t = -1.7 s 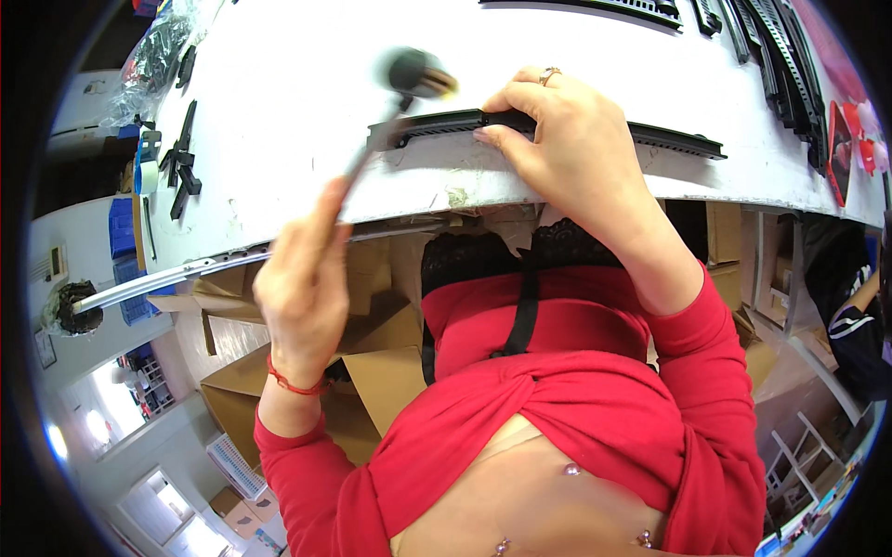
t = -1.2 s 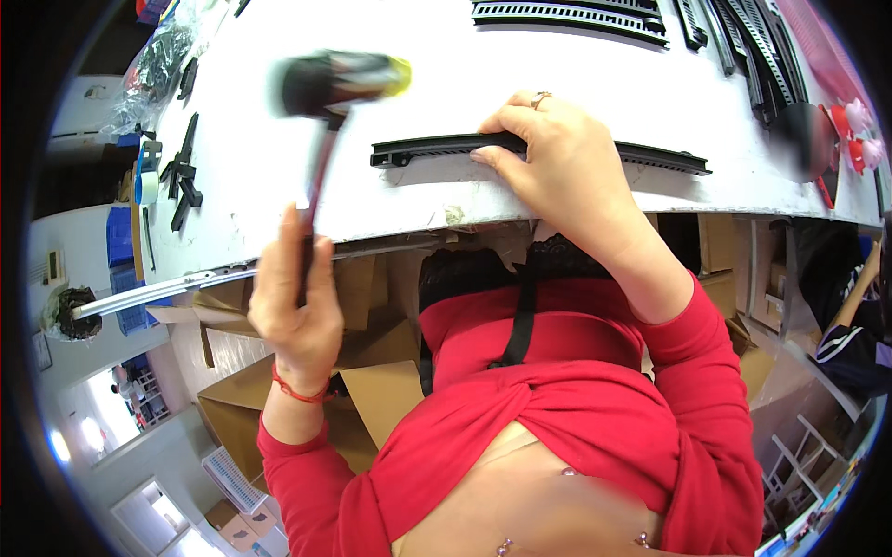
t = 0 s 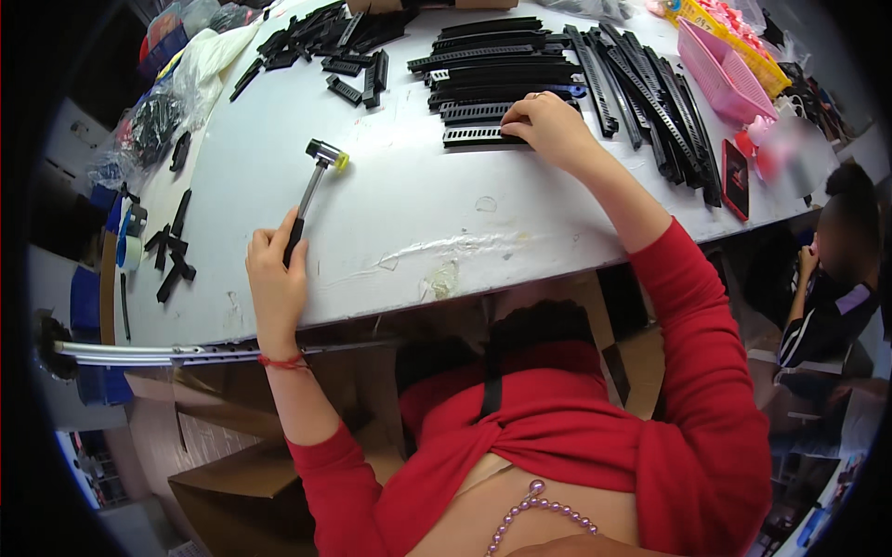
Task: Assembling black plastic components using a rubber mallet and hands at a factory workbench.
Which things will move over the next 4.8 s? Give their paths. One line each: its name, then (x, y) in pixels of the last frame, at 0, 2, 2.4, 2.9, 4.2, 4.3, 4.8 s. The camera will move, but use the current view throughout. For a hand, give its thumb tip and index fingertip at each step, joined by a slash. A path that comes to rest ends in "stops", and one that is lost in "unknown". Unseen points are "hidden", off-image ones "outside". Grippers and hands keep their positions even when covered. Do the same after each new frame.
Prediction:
rubber mallet with yellow and black head: (309, 195) (302, 215) (302, 215) (302, 215) (302, 215) (289, 219) (379, 282)
long black slotted plastic rail: (505, 135) (539, 230) (537, 231) (540, 229) (531, 233) stops
short black plastic piece: (371, 86) (416, 197) (425, 221) (408, 237) (409, 243) stops
left hand: (296, 245)/(293, 209) (407, 226)/(385, 202) (424, 249)/(416, 190) (409, 251)/(412, 229) (344, 234)/(314, 191) (293, 258)/(268, 240) (343, 338)/(352, 296)
right hand: (506, 131)/(509, 125) (508, 249)/(487, 230) (501, 247)/(489, 227) (498, 245)/(492, 225) (461, 245)/(461, 231) (458, 249)/(458, 235) (457, 243)/(456, 226)

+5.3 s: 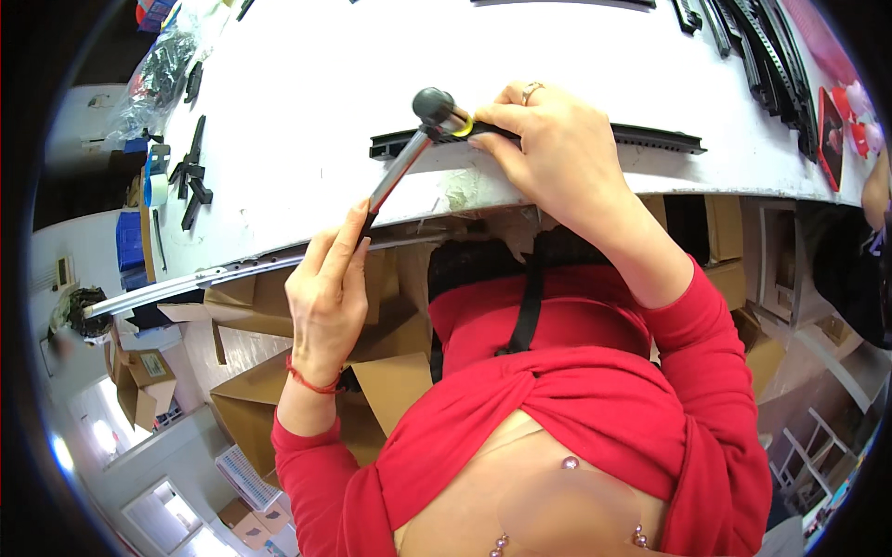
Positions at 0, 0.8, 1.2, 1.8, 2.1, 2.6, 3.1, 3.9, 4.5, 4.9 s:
rubber mallet with yellow and black head: (387, 184) (322, 82) (314, 93) (319, 82) (313, 98) stops
long black slotted plastic rail: outside outside outside (578, 33) (590, 82) (612, 121) (597, 124) (601, 133) (583, 136) (579, 136)
short black plastic piece: outside outside outside outside outside outside (462, 113) (429, 140) (433, 145) (436, 145)
left hand: (357, 248)/(361, 202) (316, 135)/(307, 101) (317, 140)/(305, 111) (313, 113)/(306, 91) outside/(335, 1) outside (407, 59)/(420, 37) (421, 161)/(441, 121) stops
right hand: (486, 142)/(485, 125) outside outside (535, 42)/(543, 27) (548, 99)/(544, 80) (533, 149)/(541, 122) (546, 141)/(542, 111) (548, 145)/(537, 112) (537, 151)/(537, 127) (500, 151)/(501, 124)

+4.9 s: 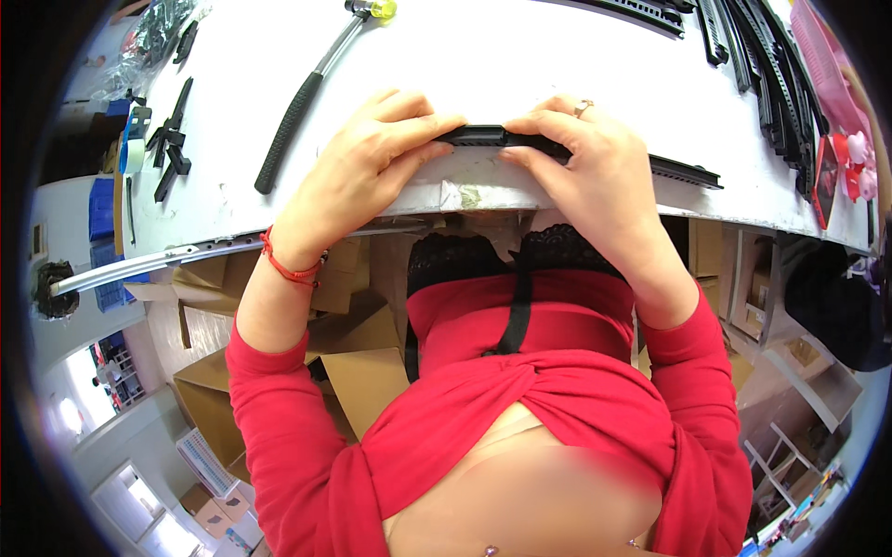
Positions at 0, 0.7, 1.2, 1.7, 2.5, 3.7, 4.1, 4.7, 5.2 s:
rubber mallet with yellow and black head: (316, 77) (298, 108) (392, 176) (399, 174) (323, 70) (306, 84) stops
long black slotted plastic rail: (620, 8) (620, 8) (620, 8) (620, 8) (620, 8) (642, 165) (640, 158) (643, 188) (625, 166)
short black plastic piece: outside outside outside outside outside outside (467, 114) (430, 142) (446, 143)
left hand: (439, 151)/(461, 116) (288, 168)/(281, 129) (341, 237)/(357, 190) (354, 234)/(370, 187) (306, 125)/(297, 87) outside (422, 134)/(448, 99) (408, 152)/(415, 121) (431, 157)/(438, 127)
right hand: (518, 152)/(522, 125) (516, 140)/(529, 122) (507, 149)/(518, 135) (507, 141)/(516, 127) outside (540, 184)/(548, 160) (545, 179)/(535, 153) (552, 187)/(539, 149) (544, 163)/(539, 138)

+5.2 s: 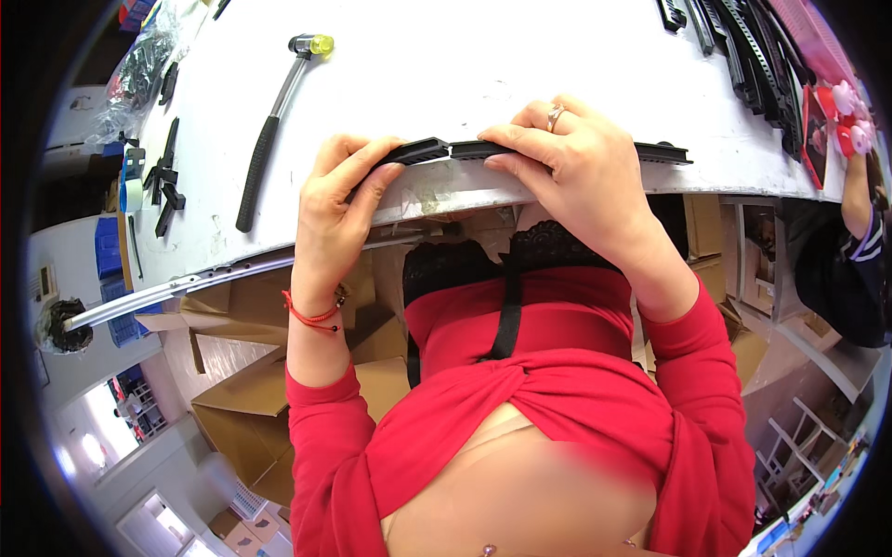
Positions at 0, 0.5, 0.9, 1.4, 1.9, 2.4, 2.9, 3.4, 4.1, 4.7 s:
rubber mallet with yellow and black head: (275, 118) (275, 118) (275, 118) (301, 186) (272, 205) (307, 202) (355, 207) (344, 202) (300, 115) (284, 117)
left hand: (394, 170)/(397, 140) (399, 166)/(408, 135) (292, 143)/(263, 118) (290, 240)/(280, 193) (282, 257)/(255, 219) (303, 261)/(289, 224) (322, 257)/(324, 217) (315, 256)/(311, 218) (281, 164)/(272, 126) (421, 273)/(416, 246)
right hand: (502, 159)/(493, 136) (463, 155)/(459, 133) (464, 159)/(474, 142) (461, 146)/(467, 126) (457, 160)/(466, 139) (462, 159)/(467, 142) (464, 158)/(470, 139) (463, 159)/(471, 143) outside (573, 274)/(577, 257)

